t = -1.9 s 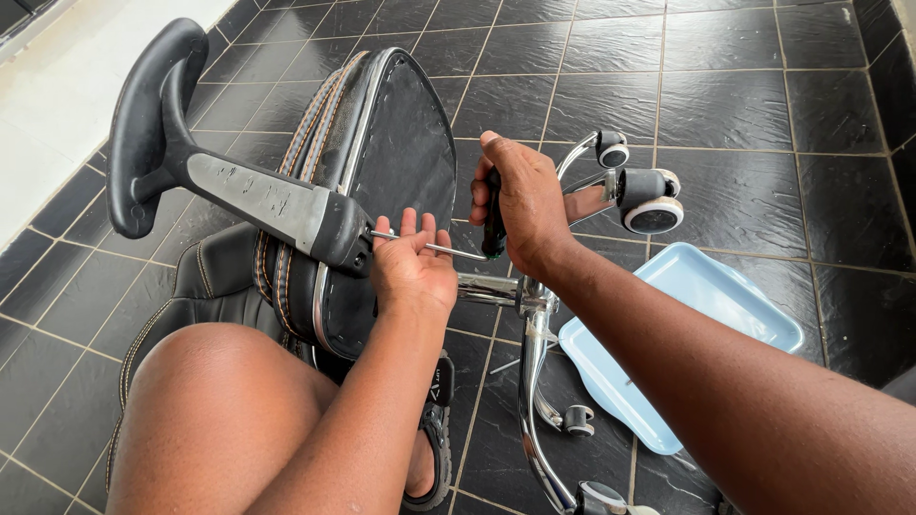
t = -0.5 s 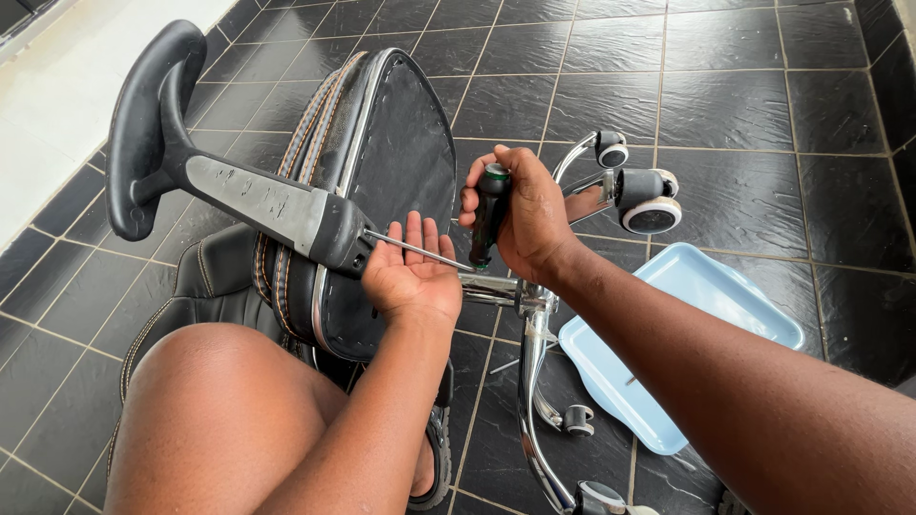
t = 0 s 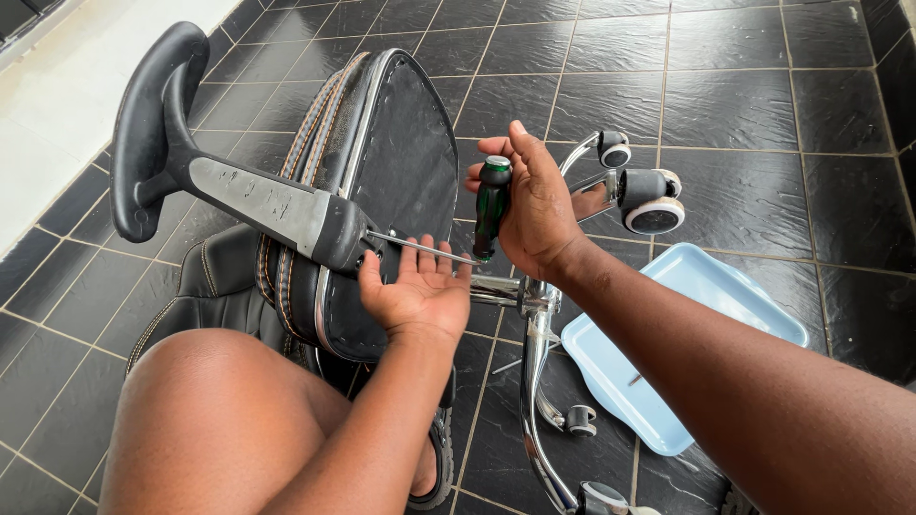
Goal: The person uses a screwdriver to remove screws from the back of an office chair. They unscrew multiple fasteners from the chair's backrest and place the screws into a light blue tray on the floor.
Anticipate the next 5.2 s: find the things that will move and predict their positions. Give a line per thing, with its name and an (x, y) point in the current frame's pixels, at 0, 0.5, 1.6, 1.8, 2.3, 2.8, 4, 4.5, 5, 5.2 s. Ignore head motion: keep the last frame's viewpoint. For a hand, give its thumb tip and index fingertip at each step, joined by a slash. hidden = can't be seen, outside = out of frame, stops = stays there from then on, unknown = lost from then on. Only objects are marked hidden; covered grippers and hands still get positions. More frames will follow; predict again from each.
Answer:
green and black handled hex screwdriver: (490, 217) (491, 218) (491, 216) (481, 221) (490, 214) (484, 222) (497, 236) (488, 240) (488, 242) (490, 250)
left hand: (366, 255)/(415, 235) (367, 249)/(407, 223) (408, 229)/(414, 211) (391, 227)/(406, 206) (385, 238)/(417, 219) (384, 246)/(422, 221) (374, 234)/(396, 217) (369, 236)/(391, 224) (438, 216)/(415, 236) (442, 222)/(417, 237)
right hand: (524, 130)/(482, 153) (516, 128)/(493, 164) (511, 140)/(480, 180) (495, 156)/(471, 184) (507, 135)/(478, 168) (474, 160)/(492, 146) (500, 171)/(491, 180) (480, 172)/(480, 178) (488, 173)/(479, 178) (489, 189)/(481, 196)

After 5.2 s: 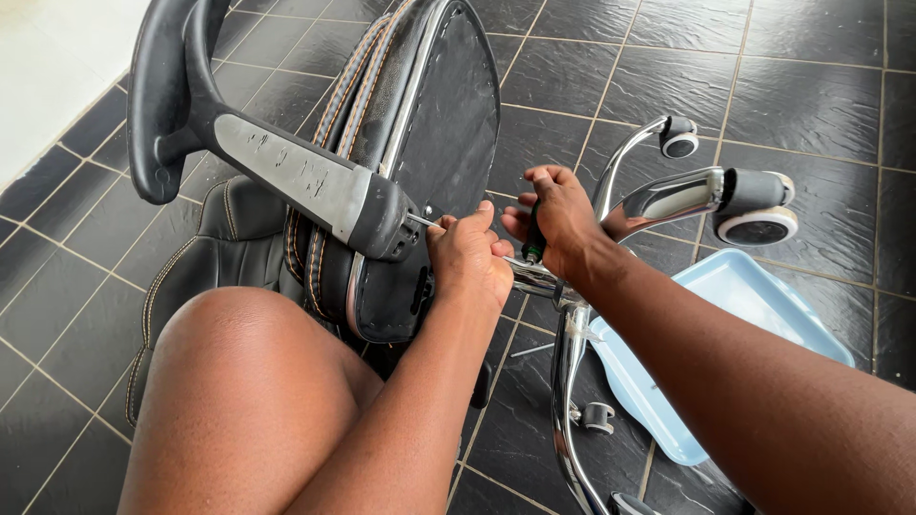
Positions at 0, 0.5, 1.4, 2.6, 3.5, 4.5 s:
green and black handled hex screwdriver: (534, 237) (534, 244) (523, 269) (501, 316) (495, 301) (489, 298)
left hand: (487, 203)/(457, 215) (483, 204)/(456, 215) (412, 223)/(419, 202) (428, 215)/(415, 200) (426, 206)/(419, 195) (417, 203)/(418, 187)
right hand: (540, 170)/(529, 177) (540, 202)/(529, 209) (514, 283)/(520, 246) (510, 268)/(486, 306) (510, 243)/(495, 289) (484, 364)/(473, 293)

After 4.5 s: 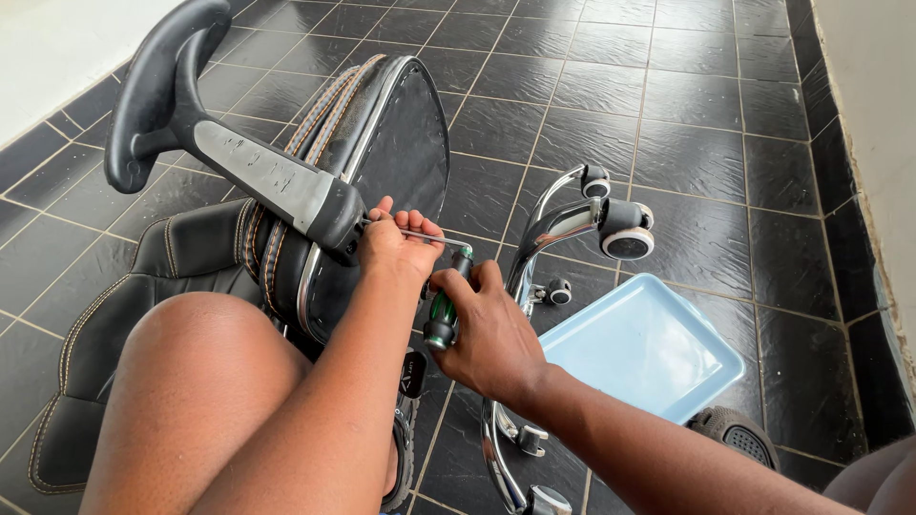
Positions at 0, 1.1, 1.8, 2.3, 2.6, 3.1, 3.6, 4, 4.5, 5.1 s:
green and black handled hex screwdriver: (448, 293) (452, 297) (444, 296) (454, 265) (445, 289) (441, 296) (449, 302) (456, 296) (458, 288) (464, 267)
left hand: (384, 214)/(385, 200) (380, 214)/(387, 202) (390, 214)/(390, 201) (384, 213)/(390, 202) (380, 216)/(386, 202) (361, 222)/(380, 206) (376, 222)/(381, 201) (371, 228)/(375, 208) stops
right hand: (444, 344)/(435, 281) (464, 347)/(437, 290) (444, 331)/(447, 285) (452, 294)/(455, 268) (443, 315)/(433, 279) (447, 324)/(434, 290) (462, 335)/(434, 290) (463, 319)/(444, 285) (461, 307)/(442, 275) (459, 294)/(446, 260)

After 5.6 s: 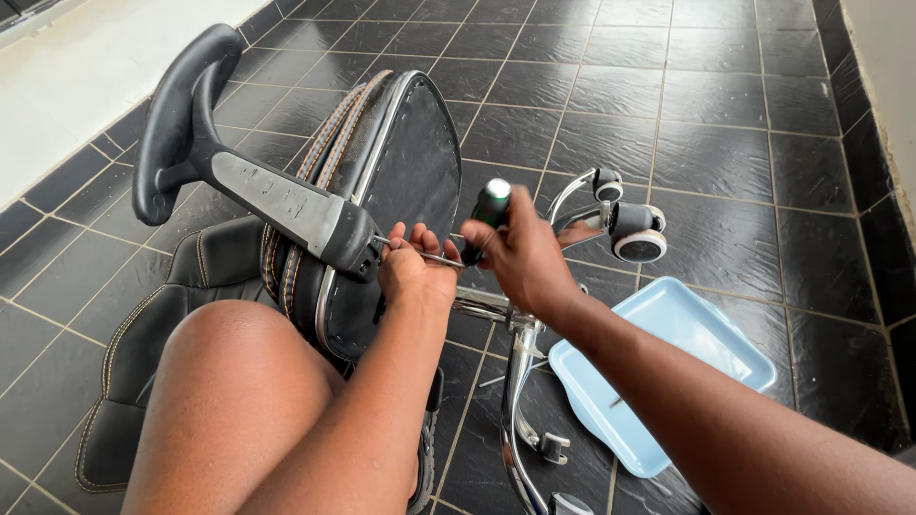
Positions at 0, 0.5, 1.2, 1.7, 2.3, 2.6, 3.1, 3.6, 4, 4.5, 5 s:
green and black handled hex screwdriver: (484, 223) (479, 236) (465, 291) (453, 308) (450, 295) (446, 304) (442, 260) (475, 209) (486, 207) (475, 249) (469, 285)
left hand: (402, 244)/(398, 226) (389, 227)/(396, 236) (382, 222)/(395, 241) (382, 218)/(394, 242) (396, 225)/(388, 225) (393, 220)/(391, 228) (397, 222)/(396, 225) (402, 224)/(396, 224) (407, 216)/(400, 216) (394, 215)/(402, 226) (418, 233)/(396, 228)
right hand: (467, 224)/(494, 215) (481, 209)/(491, 191) (485, 265)/(465, 314) (473, 271)/(440, 328) (411, 327)/(448, 278) (420, 344)/(432, 278) (436, 250)/(422, 192) (463, 233)/(491, 181) (476, 213)/(473, 205) (467, 239)/(485, 237) (465, 286)/(476, 295)

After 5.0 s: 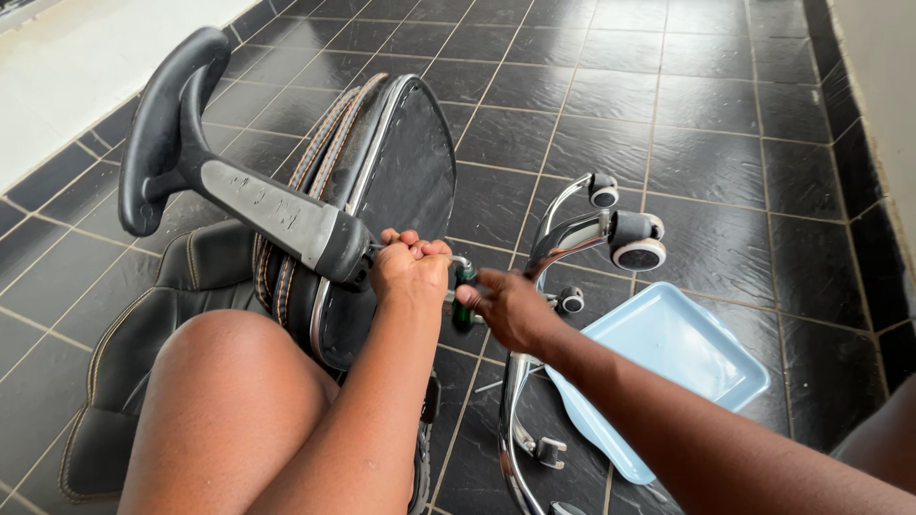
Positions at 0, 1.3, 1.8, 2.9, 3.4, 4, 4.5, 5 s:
green and black handled hex screwdriver: (464, 293) (465, 294) (475, 292) (443, 268) (455, 233) (481, 211) (485, 207) (473, 240)
left hand: (413, 239)/(391, 234) (412, 235)/(423, 227) (424, 233)/(435, 228) (409, 234)/(408, 224) (410, 230)/(420, 228) (408, 240)/(424, 236) (410, 231)/(424, 235) (408, 224)/(422, 229)
right hand: (460, 294)/(471, 303) (470, 271)/(454, 284) (480, 253)/(468, 297) (415, 314)/(436, 263) (428, 261)/(458, 227) (473, 203)/(478, 214) (474, 198)/(495, 222) (487, 211)/(490, 213)

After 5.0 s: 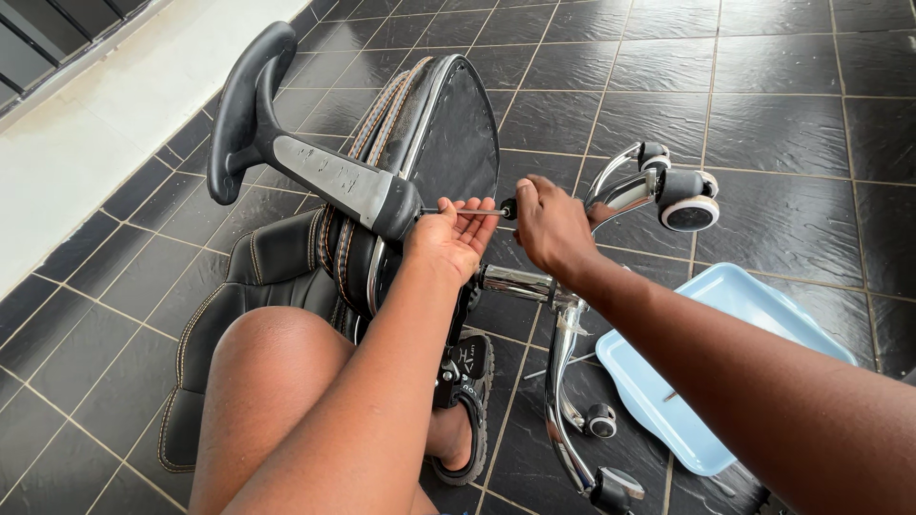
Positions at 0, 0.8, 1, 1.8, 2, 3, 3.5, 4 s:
green and black handled hex screwdriver: (510, 209) (499, 263) (494, 265) (483, 252) (483, 253) (463, 243) (492, 179) (512, 192)
left hand: (447, 198)/(459, 202) (448, 200)/(456, 201) (448, 199)/(456, 201) (446, 195)/(461, 206) (447, 197)/(462, 207) (448, 205)/(468, 210) (455, 200)/(472, 210) (453, 199)/(475, 214)
right hand: (522, 175)/(526, 182) (488, 278)/(512, 297) (471, 294)/(488, 294) (451, 309)/(512, 285) (458, 311)/(520, 281) (451, 277)/(447, 233) (476, 170)/(490, 154) (507, 132)/(522, 153)

